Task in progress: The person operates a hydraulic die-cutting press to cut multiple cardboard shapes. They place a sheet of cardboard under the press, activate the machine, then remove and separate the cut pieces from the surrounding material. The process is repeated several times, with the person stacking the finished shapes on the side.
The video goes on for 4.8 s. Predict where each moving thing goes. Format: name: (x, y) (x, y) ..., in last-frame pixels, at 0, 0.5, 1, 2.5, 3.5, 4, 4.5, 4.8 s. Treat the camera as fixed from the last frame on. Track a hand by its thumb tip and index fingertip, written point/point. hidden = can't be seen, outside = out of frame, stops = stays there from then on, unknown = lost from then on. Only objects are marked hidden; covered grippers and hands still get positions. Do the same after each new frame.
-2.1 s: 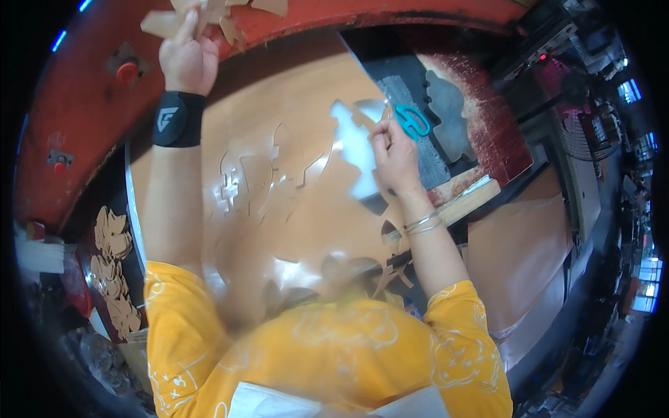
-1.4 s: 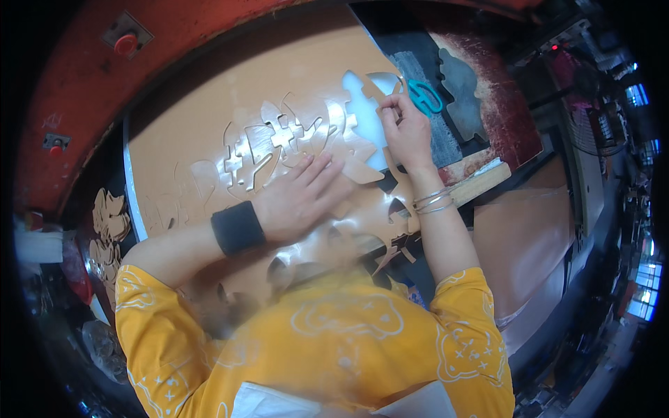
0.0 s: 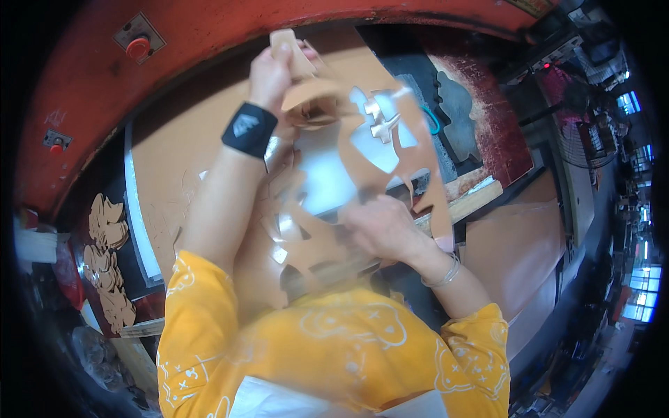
large tan cardboard sheet: (277, 183) (272, 172) (279, 177) (269, 194) (261, 193) (258, 199) (252, 193) (253, 194)
bunch of cut tan shapes: (305, 78) (290, 71) (212, 41) (236, 153) (256, 139) (135, 93) (230, 221) (227, 219)
left hand: (285, 42)/(299, 42) (251, 46)/(269, 36) outside (219, 146)/(232, 139) (232, 115)/(251, 122) (106, 67)/(125, 57) (242, 263)/(250, 240) (238, 259)/(250, 238)
right hand: (357, 230)/(347, 221) (324, 95)/(338, 82) (351, 143)/(351, 143) (365, 126)/(359, 118) (274, 184)/(274, 179) (282, 197)/(285, 195) stops

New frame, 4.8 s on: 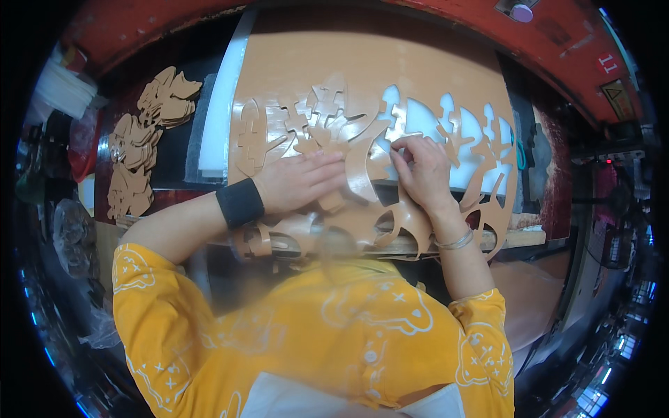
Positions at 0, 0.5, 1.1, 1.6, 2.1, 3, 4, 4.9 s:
large tan cardboard sheet: (368, 136) (373, 137) (377, 120) (378, 119) (379, 130) (379, 111) (360, 117) (360, 104)
bunch of cut tan shapes: (327, 146) (342, 136) (349, 137) (335, 149) (334, 63) (324, 11) (285, 147) outside
left hand: (316, 190)/(343, 175) (321, 148)/(347, 141) (319, 177)/(350, 147) (327, 148)/(352, 144) (338, 47)/(341, 59) outside (255, 160)/(275, 149) unknown
right hand: (396, 153)/(398, 150) (376, 230)/(376, 213) (355, 209)/(352, 198) (355, 210)/(353, 203) (340, 203)/(341, 196) (348, 104)/(347, 100) (354, 117)/(355, 113) (354, 115)/(353, 106)

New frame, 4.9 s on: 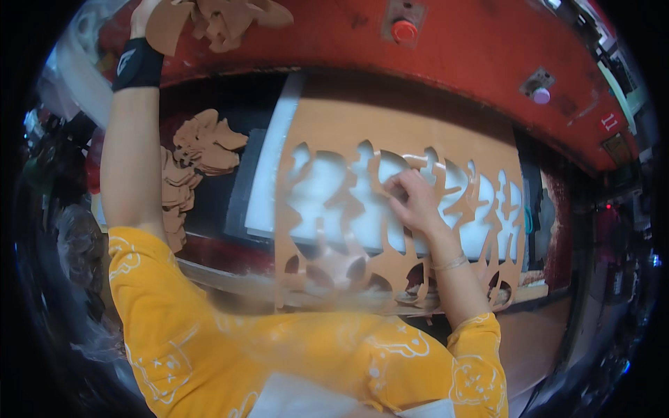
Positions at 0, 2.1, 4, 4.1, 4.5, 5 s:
large tan cardboard sheet: (397, 183) (469, 206) stops
bunch of cut tan shapes: (214, 21) (349, 164) (380, 170) (382, 171) (402, 128) (404, 120)
left hand: outside (271, 151)/(295, 157) (379, 126)/(397, 123) (381, 124)/(400, 121) (392, 94)/(399, 75) (396, 107)/(394, 58)
right hand: (392, 193)/(393, 185) (368, 198)/(403, 156) (392, 158)/(428, 100) (393, 156)/(426, 101) (399, 145)/(406, 115) (419, 115)/(411, 96)

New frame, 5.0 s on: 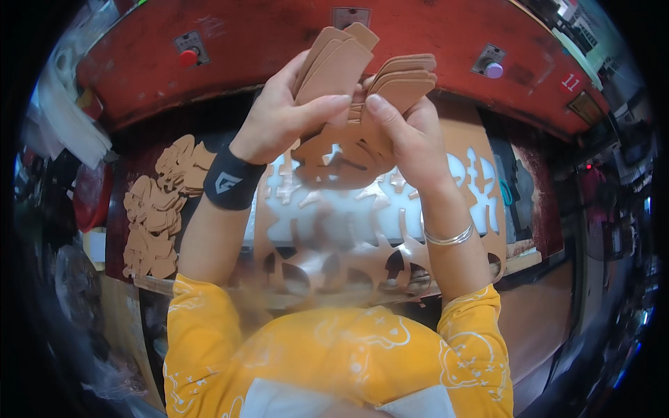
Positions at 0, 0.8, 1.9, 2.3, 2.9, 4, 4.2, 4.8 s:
large tan cardboard sheet: (382, 199) (362, 187) (388, 185) (380, 176) (371, 183) (335, 174) (336, 169) (330, 207)
bunch of cut tan shapes: (353, 110) (118, 237) hidden hidden hidden hidden hidden hidden
grey cutting die: (524, 196) (524, 196) (524, 196) (517, 187) (409, 166) (281, 156) (284, 156) (287, 186)
sliding press table with wooden front edge: (345, 209) (345, 209) (345, 209) (345, 209) (345, 209) (345, 209) (336, 201) (326, 224)
left hand: (342, 99)/(338, 59) (129, 247)/(125, 232) (260, 220)/(261, 192) (254, 218)/(251, 190) (284, 231)/(285, 210) (276, 233)/(273, 233) (279, 234)/(274, 233) (283, 287)/(280, 282)
right hand: (364, 102)/(356, 89) (407, 179)/(403, 169) (508, 226)/(521, 205) (500, 216)/(512, 186) (403, 202)/(408, 161) (271, 198)/(271, 168) (269, 202)/(271, 171) (458, 144)/(483, 126)

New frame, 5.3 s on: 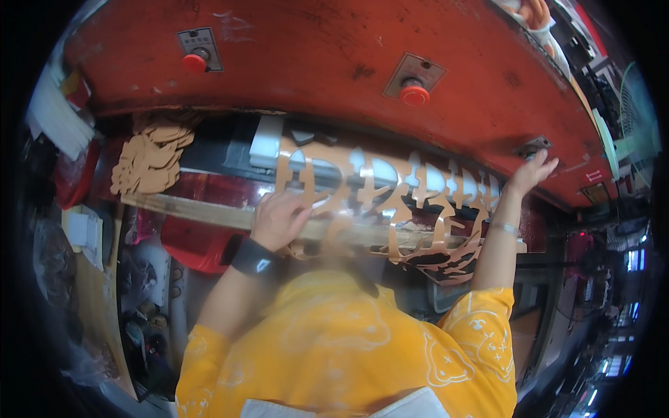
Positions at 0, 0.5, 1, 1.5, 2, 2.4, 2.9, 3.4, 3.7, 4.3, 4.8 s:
large tan cardboard sheet: (382, 178) (381, 192) (377, 170) (368, 123) (368, 123) (368, 123) (370, 137) (383, 175) (383, 186) (386, 179) (392, 120)
grey cutting die: (311, 136) (311, 136) (311, 136) (316, 111) (368, 106) (363, 114) (359, 139) (359, 139) (359, 139) (359, 139) (356, 126)
sliding press table with wooden front edge: (329, 188) (333, 199) (326, 178) (323, 118) (323, 118) (323, 118) (328, 139) (342, 188) (342, 195) (343, 193) (352, 150)
left hand: (306, 211)/(303, 210) (306, 212)/(299, 214) (307, 217)/(301, 218) (279, 113)/(263, 98) (311, 148)/(305, 115) (306, 153)/(311, 124) (313, 165)/(316, 150) (339, 212)/(337, 211) (338, 205)/(333, 194) (337, 209)/(329, 194) (327, 124)/(323, 103)
right hand: (542, 148)/(553, 158) (416, 244)/(417, 229) (418, 219)/(420, 216) (288, 137)/(305, 101) (375, 99)/(371, 84) (346, 130)/(355, 106) (447, 111)/(466, 98) (539, 143)/(552, 154) (412, 234)/(416, 220) (414, 240)/(415, 233) (341, 147)/(360, 113)

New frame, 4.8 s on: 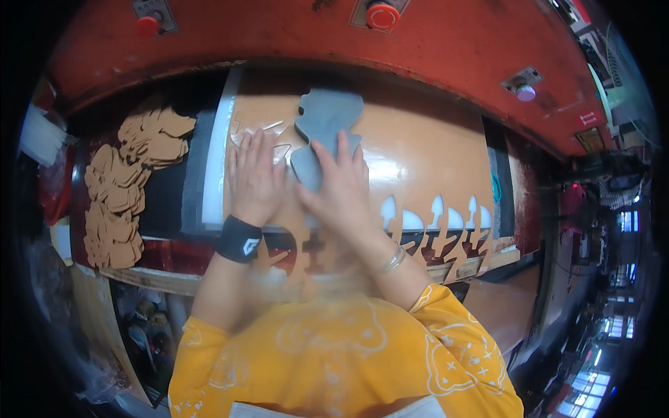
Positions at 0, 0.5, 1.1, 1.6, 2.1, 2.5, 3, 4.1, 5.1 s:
large tan cardboard sheet: (366, 172) (366, 172) (357, 198) (364, 241) (363, 245) (367, 232) (371, 171) (371, 171) (366, 246)
grey cutting die: (324, 136) (396, 136) (377, 153) (377, 153) (377, 153) (377, 153) (382, 134) (435, 148) (432, 194)
sliding press table with wooden front edge: (319, 183) (319, 183) (325, 208) (331, 240) (331, 249) (336, 245) (348, 181) (348, 181) (351, 258)
left hand: (281, 161)/(273, 132) (275, 177)/(276, 147) (305, 245)/(307, 239) (332, 268)/(328, 266) (328, 265)/(322, 262) (331, 270)/(323, 268) (336, 200)/(337, 157) (329, 212)/(330, 170) (343, 257)/(337, 253)
right hand: (303, 186)/(322, 139) (379, 182)/(392, 151) (481, 140)/(507, 126) (521, 190)/(548, 187) (398, 270)/(407, 245) (410, 282)/(413, 251) (361, 185)/(380, 148) (416, 190)/(427, 167) (490, 208)/(503, 194)

